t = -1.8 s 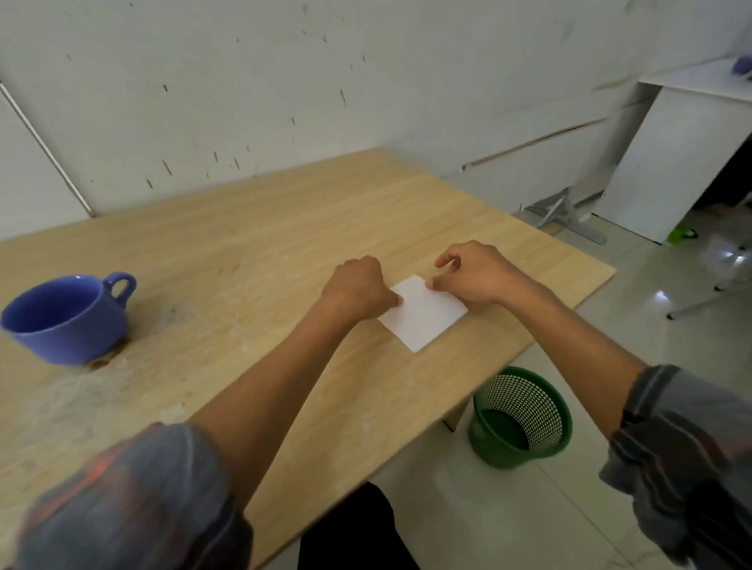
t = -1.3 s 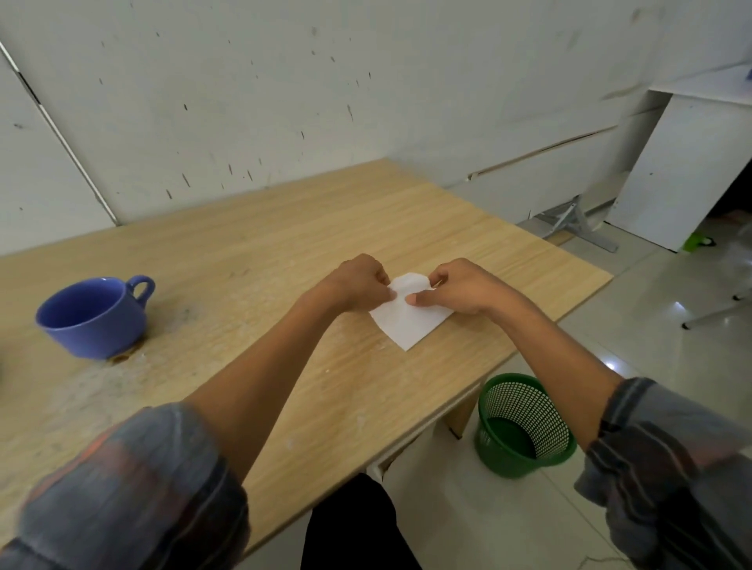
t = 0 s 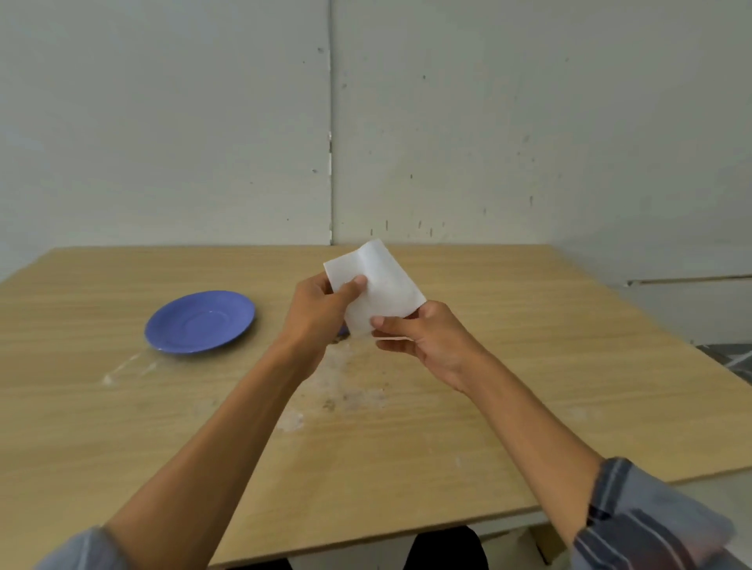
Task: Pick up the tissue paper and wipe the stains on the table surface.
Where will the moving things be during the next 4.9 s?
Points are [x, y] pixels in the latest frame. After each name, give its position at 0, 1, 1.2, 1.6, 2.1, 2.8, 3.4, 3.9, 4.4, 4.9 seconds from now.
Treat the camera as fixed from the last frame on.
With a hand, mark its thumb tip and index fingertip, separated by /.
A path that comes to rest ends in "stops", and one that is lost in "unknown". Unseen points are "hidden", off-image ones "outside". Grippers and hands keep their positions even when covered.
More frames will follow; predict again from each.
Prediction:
white tissue paper: [375, 288] [292, 317] [301, 309] [364, 297] [389, 304] [370, 284] [330, 321] [320, 316] [314, 325] [319, 342]
blue cup: [343, 330] [333, 305] [340, 300] [400, 292] [422, 301] [415, 303] stops
left hand: [360, 278]/[363, 276] [284, 296]/[303, 297] [292, 286]/[310, 288] [355, 275]/[372, 277] [382, 283]/[391, 287] [365, 264]/[375, 270] [289, 294]/[302, 291] [279, 303]/[292, 296] [282, 305]/[297, 301] [286, 307]/[300, 304]
right hand: [373, 322]/[373, 309] [329, 328]/[330, 289] [335, 324]/[340, 286] [395, 316]/[399, 278] [418, 323]/[423, 289] [376, 275]/[389, 237] [350, 320]/[331, 313] [307, 340]/[308, 321] [317, 334]/[310, 322] [336, 346]/[317, 349]

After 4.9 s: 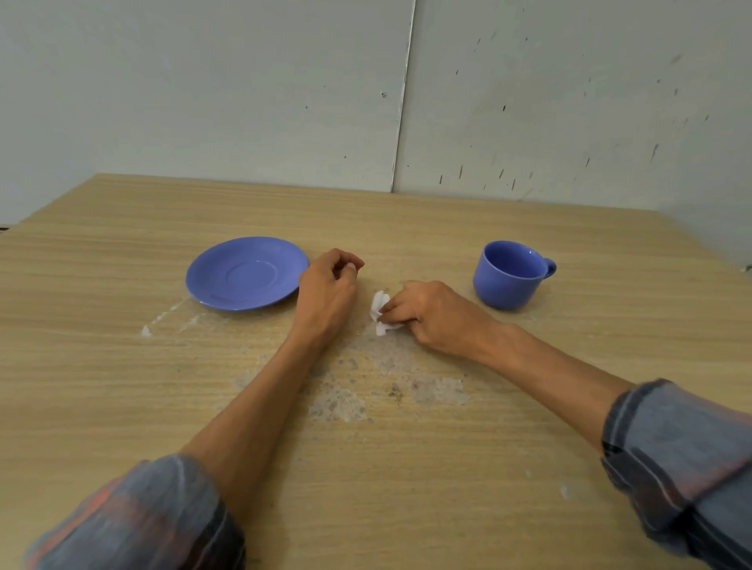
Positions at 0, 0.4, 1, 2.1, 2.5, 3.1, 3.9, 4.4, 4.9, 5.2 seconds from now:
white tissue paper: [382, 311] [373, 298] [396, 309] [386, 292] [383, 290] [364, 304] [383, 312] [370, 309] [384, 283] [388, 294]
left hand: [345, 265]/[361, 262] [344, 264]/[360, 262] [348, 272]/[366, 267] [341, 297]/[357, 275] [341, 298]/[354, 274] [343, 302]/[354, 277] [353, 300]/[371, 281] [346, 302]/[354, 276] [344, 301]/[355, 276] [350, 301]/[368, 279]
right hand: [403, 318]/[379, 319] [388, 315]/[366, 310] [413, 320]/[389, 315] [395, 291]/[384, 292] [389, 289]/[382, 287] [380, 303]/[368, 304] [398, 307]/[385, 311] [385, 309]/[373, 310] [398, 285]/[388, 286] [399, 296]/[388, 297]

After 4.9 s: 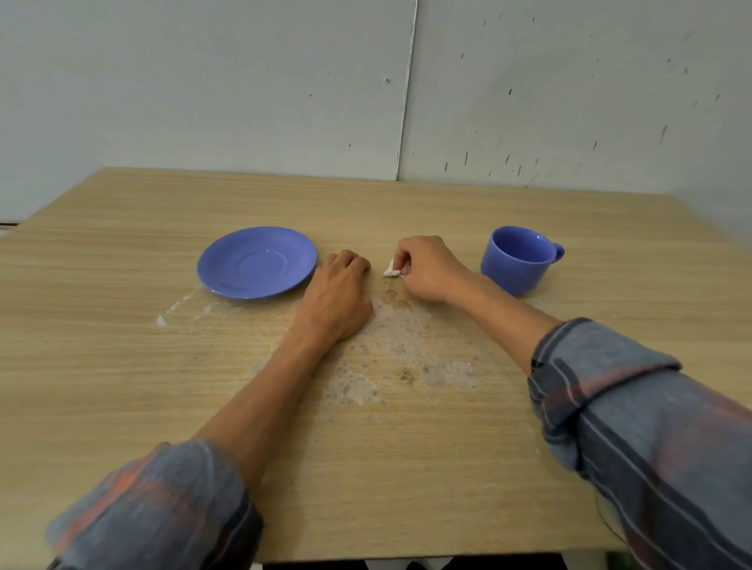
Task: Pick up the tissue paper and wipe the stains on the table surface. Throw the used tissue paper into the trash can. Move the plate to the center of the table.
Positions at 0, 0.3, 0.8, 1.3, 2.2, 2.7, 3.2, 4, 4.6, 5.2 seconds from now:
white tissue paper: [392, 270] [396, 281] [377, 273] [409, 289] [603, 227] outside outside outside outside hidden
left hand: [354, 288]/[364, 264] [360, 288]/[376, 266] [354, 289]/[366, 265] [353, 286]/[367, 258] [612, 247]/[614, 229] outside outside outside outside outside
right hand: [406, 272]/[396, 272] [408, 282]/[397, 284] [394, 270]/[379, 272] [423, 290]/[409, 289] [632, 239]/[644, 205] outside outside outside outside outside

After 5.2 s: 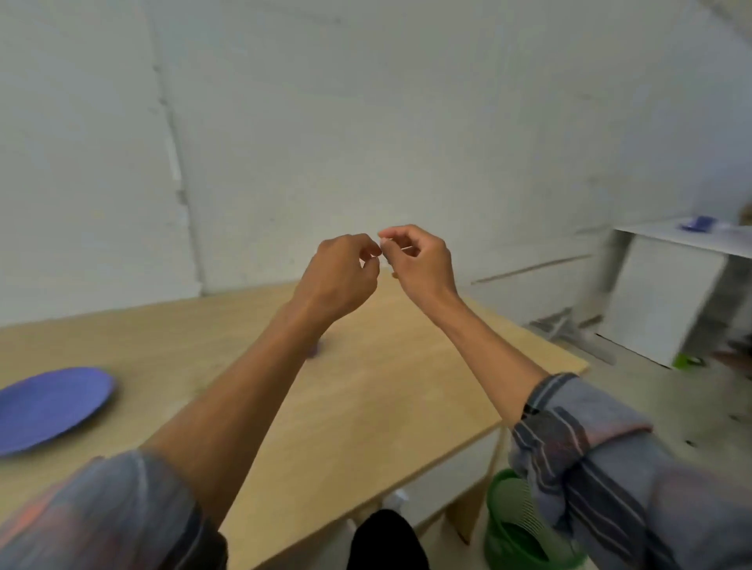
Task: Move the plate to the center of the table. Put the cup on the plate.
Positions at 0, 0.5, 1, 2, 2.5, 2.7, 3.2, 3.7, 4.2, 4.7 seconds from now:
blue cup: [313, 348] [313, 348] [313, 348] [313, 348] [313, 348] [313, 348] [300, 330] [238, 324] [195, 354] [196, 356]
blue plate: [45, 409] [45, 409] [41, 409] [194, 378] stops
left hand: [372, 256]/[380, 250] [48, 353]/[67, 345] outside [138, 389]/[145, 381] [184, 333]/[190, 326] [255, 317]/[254, 312] [283, 314]/[285, 318] [210, 310]/[224, 313] [161, 339]/[175, 339] [159, 334]/[164, 333]
right hand: [384, 242]/[377, 239] [136, 339]/[131, 341] [105, 380]/[114, 381] [240, 358]/[231, 355] [249, 326]/[252, 332] [277, 325]/[288, 299] [283, 351]/[298, 317] [218, 346]/[237, 310] [167, 378]/[198, 335] [171, 388]/[206, 321]

